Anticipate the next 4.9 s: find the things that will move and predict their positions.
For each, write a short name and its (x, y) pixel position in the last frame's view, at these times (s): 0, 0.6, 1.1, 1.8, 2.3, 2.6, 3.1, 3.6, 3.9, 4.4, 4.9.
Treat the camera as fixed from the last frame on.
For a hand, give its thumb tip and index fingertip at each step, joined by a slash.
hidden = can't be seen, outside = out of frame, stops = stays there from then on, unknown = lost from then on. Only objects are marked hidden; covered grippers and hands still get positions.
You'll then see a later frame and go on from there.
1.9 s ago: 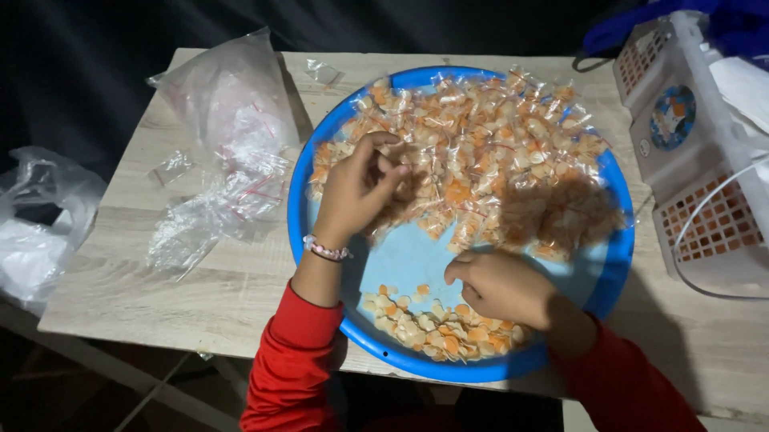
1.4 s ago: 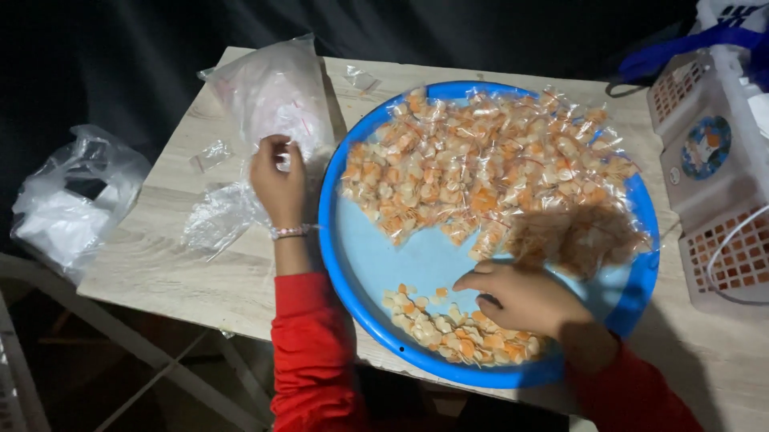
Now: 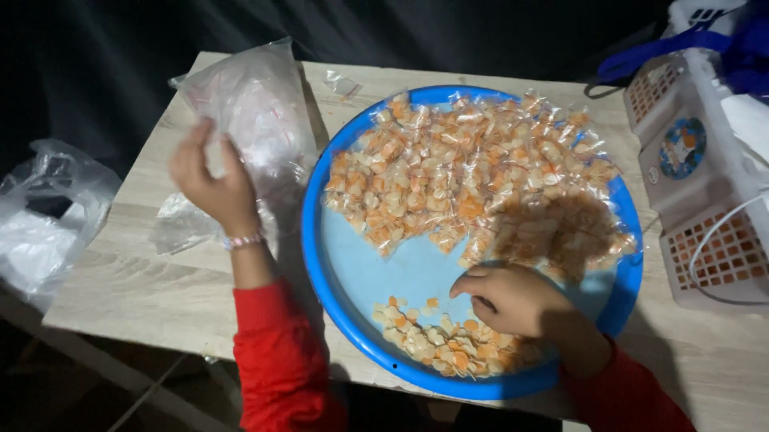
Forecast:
small clear plastic zip bag: (214, 154) (450, 273) (480, 249) (507, 208) (529, 209) (528, 202) (512, 218) (498, 226) (496, 226) (500, 237) (492, 240)
left hand: (227, 135)/(212, 122) (452, 256)/(456, 258) (475, 243)/(472, 242) (499, 224)/(502, 202) (504, 225)/(516, 213) (506, 227)/(511, 215) (507, 222)/(503, 224) (507, 226)/(505, 231) (503, 229)/(489, 234) (513, 283)/(533, 211) (514, 261)/(506, 233)
right hand: (475, 302)/(455, 298) (461, 290)/(469, 275) (459, 259)/(476, 255) (517, 222)/(508, 232) (523, 216)/(525, 234) (536, 214)/(526, 249) (532, 213)/(520, 242) (511, 225)/(512, 238) (514, 232)/(511, 244) (523, 240)/(522, 259) (514, 240)/(518, 257)

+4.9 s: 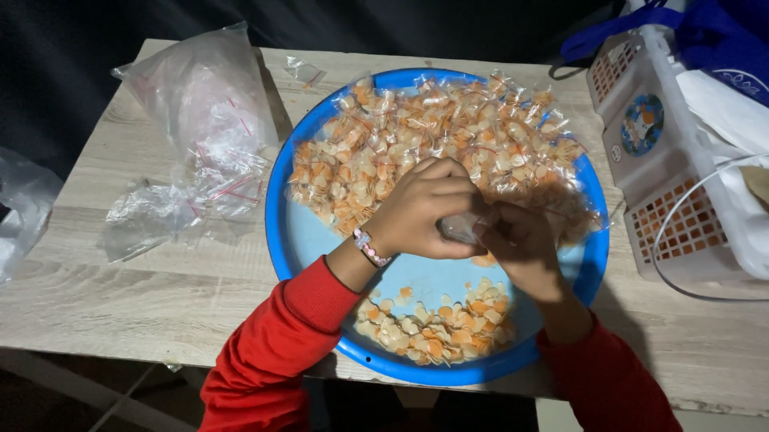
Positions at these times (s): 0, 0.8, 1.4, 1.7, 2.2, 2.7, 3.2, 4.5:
small clear plastic zip bag: (463, 227) (457, 216) (481, 215) (481, 219) (481, 219) (480, 222) (470, 226) (461, 193)
left hand: (485, 247)/(477, 218) (474, 228)/(459, 206) (487, 216)/(498, 184) (488, 220)/(480, 206) (488, 222)/(478, 216) (485, 234)/(481, 207) (485, 239)/(474, 213) (467, 197)/(469, 167)
right hand: (485, 226)/(489, 243) (481, 218)/(471, 214) (486, 210)/(480, 228) (493, 212)/(485, 232) (490, 212)/(498, 230) (498, 211)/(486, 230) (484, 217)/(480, 229) (488, 224)/(481, 241)

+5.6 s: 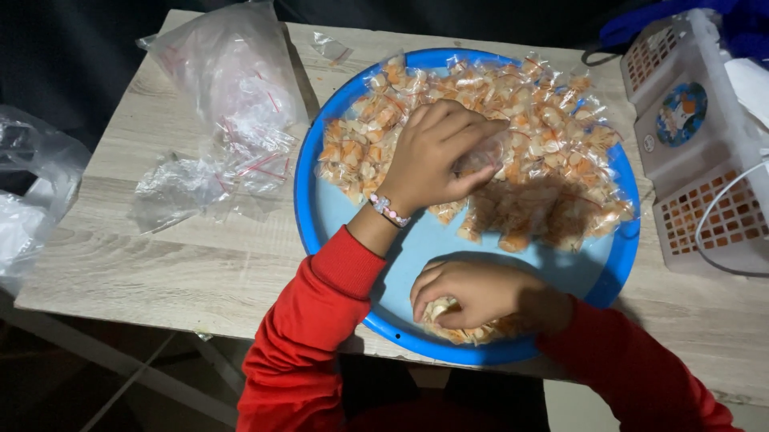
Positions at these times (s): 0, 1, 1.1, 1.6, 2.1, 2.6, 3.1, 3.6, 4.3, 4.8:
small clear plastic zip bag: (479, 158) (475, 221) (467, 230) (474, 242) (475, 241) (487, 243) (489, 241) (489, 240) (482, 240) (476, 247)
handful of orange and white crackers: (440, 310) (455, 274) (466, 256) (473, 224) (474, 225) (476, 222) (480, 220) (484, 219) (485, 217) (491, 220)
left hand: (499, 170)/(502, 128) (462, 246)/(487, 218) (455, 257)/(488, 233) (471, 275)/(487, 252) (473, 273)/(489, 252) (475, 252)/(466, 238) (489, 271)/(486, 258) (490, 275)/(487, 248) (476, 270)/(499, 254) (469, 266)/(503, 252)
right hand: (439, 322)/(420, 322) (457, 280)/(447, 278) (471, 267)/(463, 266) (487, 229)/(487, 230) (490, 228)/(491, 225) (490, 227)/(488, 221) (495, 227)/(496, 219) (498, 227)/(500, 219) (501, 225)/(503, 218) (507, 222)/(502, 225)

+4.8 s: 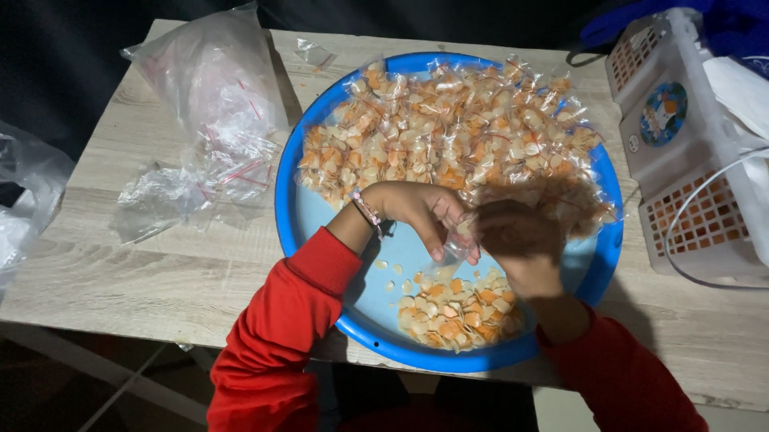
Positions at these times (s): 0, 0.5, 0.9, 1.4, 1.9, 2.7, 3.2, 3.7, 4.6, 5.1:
small clear plastic zip bag: (452, 252) (448, 249) (447, 248) (448, 245) (424, 223) (429, 209) (428, 212) (432, 214) (436, 216) (439, 214)
left hand: (444, 271)/(479, 256) (438, 267)/(479, 251) (438, 268)/(475, 251) (440, 263)/(470, 247) (416, 232)/(459, 211) (425, 212)/(459, 188) (425, 213)/(463, 189) (426, 218)/(460, 191) (428, 229)/(461, 210) (427, 227)/(467, 198)
right hand: (482, 226)/(476, 230) (469, 229)/(466, 241) (465, 232)/(465, 243) (461, 235)/(450, 232) (442, 271)/(424, 256) (405, 282)/(386, 287) (424, 281)/(409, 299) (434, 284)/(410, 310) (453, 311)/(443, 299) (443, 305)/(440, 305)

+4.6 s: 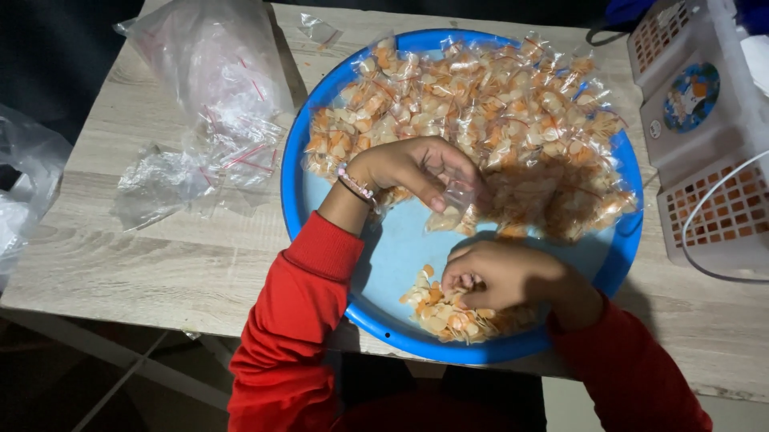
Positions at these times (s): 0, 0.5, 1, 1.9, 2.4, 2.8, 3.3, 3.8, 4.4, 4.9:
small clear plastic zip bag: (452, 206) (454, 204) (471, 209) (468, 210) (462, 202) (463, 201) (468, 201) (468, 219) (462, 222) (463, 223)
handful of orange and white crackers: (463, 288) (463, 285) (509, 204) hidden hidden hidden hidden hidden hidden hidden
handful of orange and white crackers: hidden hidden hidden hidden (460, 292) (466, 289) (454, 278) (487, 219) (481, 217) (474, 224)
left hand: (443, 221)/(478, 200) (441, 218)/(483, 188) (460, 228)/(485, 215) (466, 225)/(484, 213) (469, 207)/(484, 198) (470, 211)/(485, 200) (473, 211)/(484, 199) (453, 246)/(473, 229) (448, 256)/(486, 233) (447, 255)/(486, 230)
right hand: (464, 303)/(454, 291) (454, 297)/(452, 297) (529, 188)/(522, 186) (502, 217)/(493, 213) (461, 307)/(432, 290) (458, 306)/(455, 305) (453, 290)/(441, 282) (495, 210)/(499, 202) (489, 210)/(489, 207) (492, 208)/(487, 211)

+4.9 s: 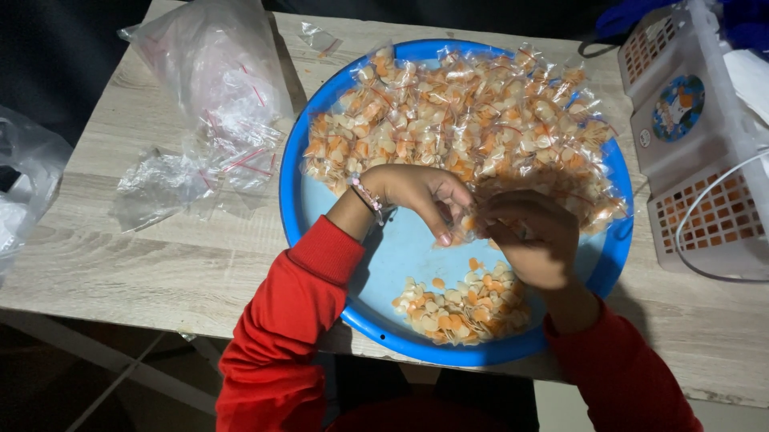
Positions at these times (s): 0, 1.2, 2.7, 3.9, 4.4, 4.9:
small clear plastic zip bag: (460, 224) (453, 226) (456, 224) (469, 168) (473, 174) (477, 187)
handful of orange and white crackers: hidden hidden hidden (431, 308) (434, 287) (494, 199)
left hand: (444, 255)/(483, 231) (445, 252)/(484, 228) (448, 253)/(477, 234) (473, 173)/(491, 149) (475, 180)/(493, 155) (476, 201)/(496, 172)
right hand: (488, 208)/(484, 211) (477, 217)/(474, 217) (471, 214)/(466, 208) (439, 310)/(428, 310) (432, 285)/(423, 284) (487, 206)/(497, 189)

